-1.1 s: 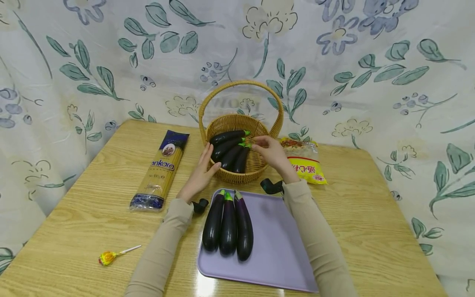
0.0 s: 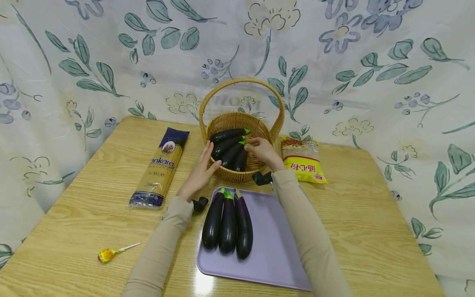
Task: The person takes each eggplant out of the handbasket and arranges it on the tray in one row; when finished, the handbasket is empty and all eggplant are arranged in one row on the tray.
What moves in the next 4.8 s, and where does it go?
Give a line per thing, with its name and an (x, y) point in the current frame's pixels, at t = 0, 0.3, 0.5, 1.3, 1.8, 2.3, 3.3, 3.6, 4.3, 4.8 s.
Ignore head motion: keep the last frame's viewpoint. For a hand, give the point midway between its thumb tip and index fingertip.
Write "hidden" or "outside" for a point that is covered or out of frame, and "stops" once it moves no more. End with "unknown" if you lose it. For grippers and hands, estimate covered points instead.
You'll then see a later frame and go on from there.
dark purple eggplant: (240, 158) (240, 158) (240, 158) (240, 160) (240, 158) (241, 157) (247, 158) (248, 164) (252, 175) (255, 186)
right hand: (241, 144) (239, 146) (239, 146) (236, 149) (234, 146) (236, 142) (242, 144) (243, 149) (246, 161) (247, 172)

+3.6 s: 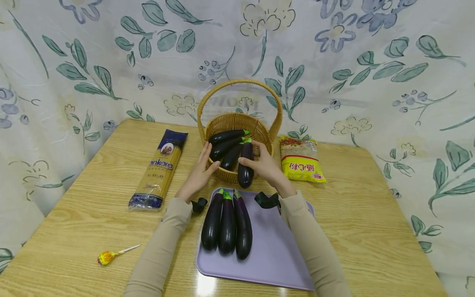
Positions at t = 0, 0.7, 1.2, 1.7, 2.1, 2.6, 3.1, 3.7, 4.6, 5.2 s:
dark purple eggplant: (246, 164) (250, 175) (252, 186) (254, 198) (257, 202) (259, 216) (260, 227) (261, 231) stops
right hand: (241, 149) (244, 161) (245, 172) (248, 182) (250, 188) (250, 202) (249, 211) (248, 214) (256, 211) (257, 193)

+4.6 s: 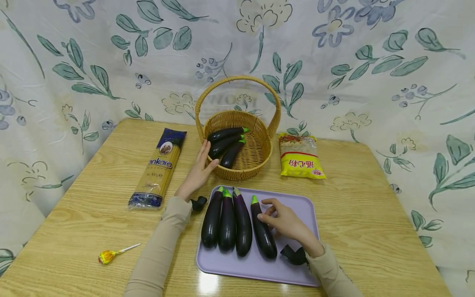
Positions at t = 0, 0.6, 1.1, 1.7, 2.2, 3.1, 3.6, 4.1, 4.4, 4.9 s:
right hand: (255, 209) (256, 190) (252, 174) (246, 166) (240, 152) (235, 145) (234, 142) stops

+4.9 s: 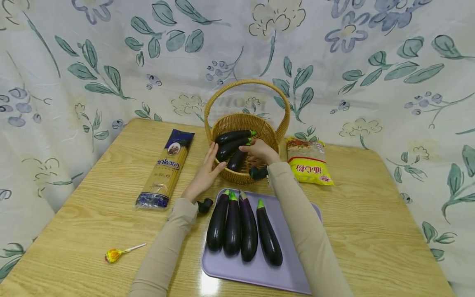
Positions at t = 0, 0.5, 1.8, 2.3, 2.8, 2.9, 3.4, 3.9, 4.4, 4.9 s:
dark purple eggplant: (238, 158) (236, 158) (235, 155) (241, 155) (247, 154) (247, 154) (251, 151) (253, 157) (265, 170) (269, 182)
right hand: (240, 144) (236, 146) (236, 140) (242, 138) (246, 137) (246, 137) (250, 131) (252, 137) (261, 150) (264, 162)

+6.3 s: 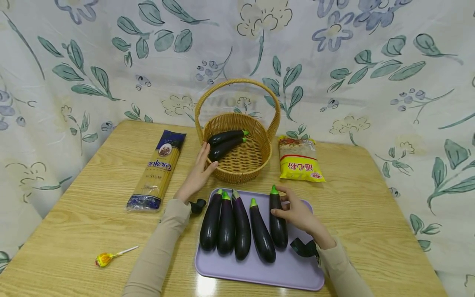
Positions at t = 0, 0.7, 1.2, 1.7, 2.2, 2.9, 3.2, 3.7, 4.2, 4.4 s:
dark purple eggplant: (278, 219) (275, 230) stops
right hand: (269, 199) (265, 209) (266, 209) (267, 197) (264, 171) (247, 148) (243, 143) (239, 142) stops

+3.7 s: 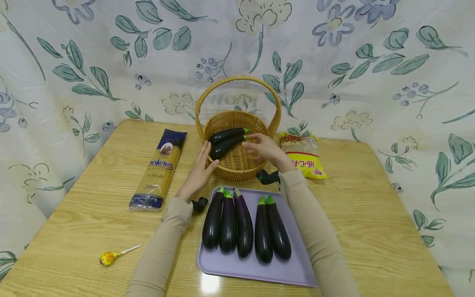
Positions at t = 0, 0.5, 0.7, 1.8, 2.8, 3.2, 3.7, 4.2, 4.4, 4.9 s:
dark purple eggplant: (226, 146) (226, 146) (226, 146) (226, 146) (223, 147) (223, 147) (221, 148) (222, 149) (231, 157) (234, 157)
right hand: (240, 140) (238, 139) (237, 138) (231, 137) (225, 139) (223, 139) (219, 140) (219, 141) (218, 146) (222, 146)

